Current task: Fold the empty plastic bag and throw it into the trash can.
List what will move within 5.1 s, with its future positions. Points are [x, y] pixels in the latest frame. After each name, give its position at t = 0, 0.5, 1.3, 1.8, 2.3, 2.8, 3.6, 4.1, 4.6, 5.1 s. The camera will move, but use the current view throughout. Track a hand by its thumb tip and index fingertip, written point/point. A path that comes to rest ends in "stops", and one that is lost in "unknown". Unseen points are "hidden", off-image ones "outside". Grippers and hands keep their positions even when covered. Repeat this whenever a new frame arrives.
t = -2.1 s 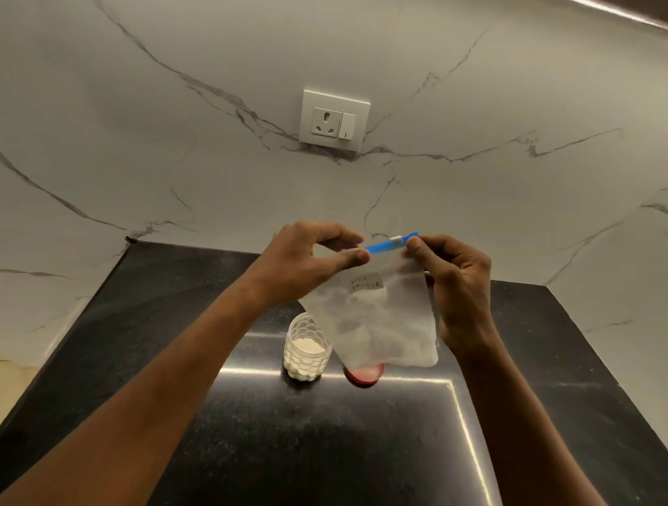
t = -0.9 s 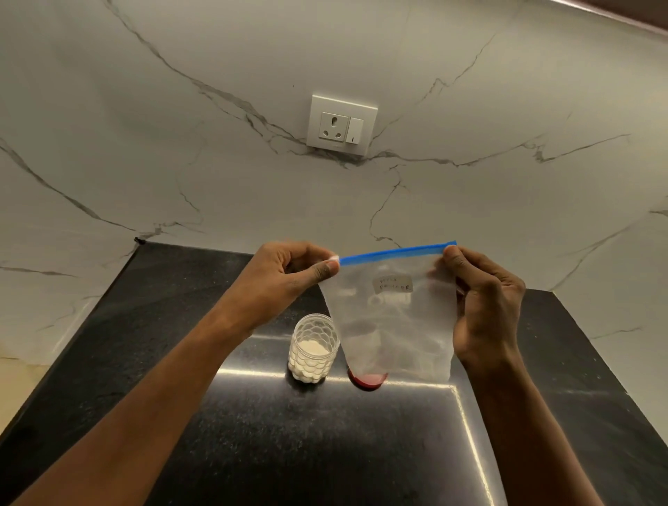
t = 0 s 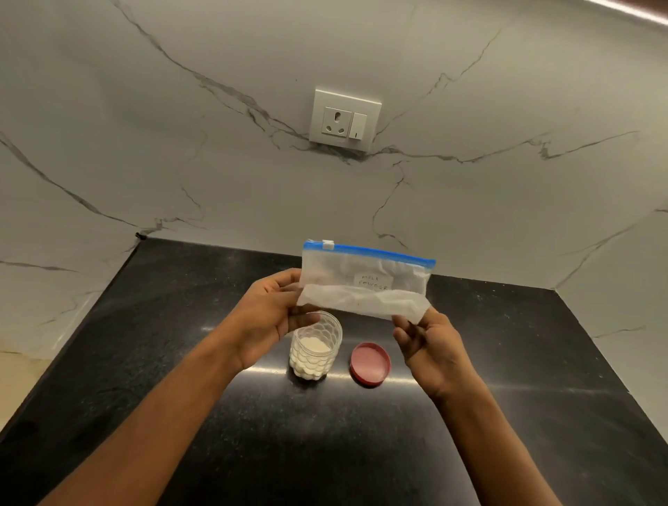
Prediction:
clear zip bag with blue seal: [365, 284] [355, 294] [355, 294] [336, 288] [345, 311] [348, 304] [330, 323] [215, 378] outside outside
left hand: [310, 291]/[325, 277] [337, 287]/[334, 269] [346, 282]/[347, 285] [364, 300]/[361, 288] [342, 314]/[350, 286] [316, 285]/[336, 289] [320, 333]/[297, 301] [182, 412]/[157, 362] outside outside
right hand: [406, 309]/[394, 297] [396, 315]/[386, 308] [361, 302]/[358, 294] [343, 324]/[351, 277] [364, 315]/[356, 291] [381, 307]/[366, 301] [346, 335]/[344, 325] [213, 405]/[218, 388] outside outside

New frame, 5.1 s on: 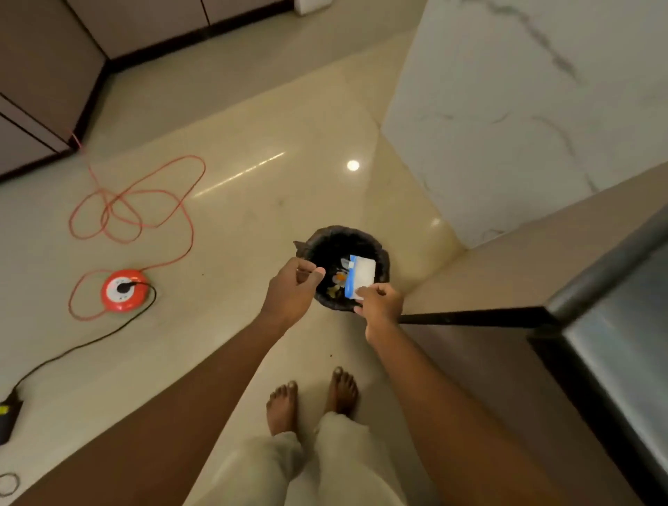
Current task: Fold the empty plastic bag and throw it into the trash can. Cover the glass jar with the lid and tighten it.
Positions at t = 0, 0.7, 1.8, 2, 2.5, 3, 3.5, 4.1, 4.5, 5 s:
clear zip bag with blue seal: [360, 278] [345, 274] [345, 274] [345, 274] [345, 274] hidden hidden hidden hidden hidden
left hand: [321, 267]/[317, 272] [307, 285]/[306, 284] outside unknown
right hand: [357, 291]/[364, 290] [348, 294]/[351, 291] outside unknown

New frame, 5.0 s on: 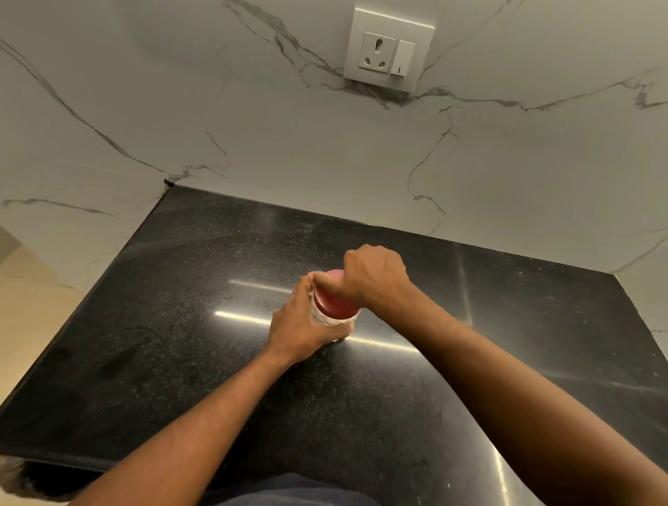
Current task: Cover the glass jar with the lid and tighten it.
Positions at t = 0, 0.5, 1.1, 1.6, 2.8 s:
textured glass jar of white powder: [331, 316] [331, 317] [328, 317] [326, 318] [317, 254]
red round lid: [336, 294] [336, 294] [336, 290] [336, 293] [319, 228]
left hand: [356, 327]/[326, 285] [356, 327]/[326, 285] [355, 330]/[325, 292] [356, 330]/[323, 290] [310, 268]/[304, 236]
right hand: [312, 274]/[358, 282] [312, 273]/[358, 286] [309, 300]/[347, 280] [323, 314]/[331, 270] [309, 259]/[335, 237]

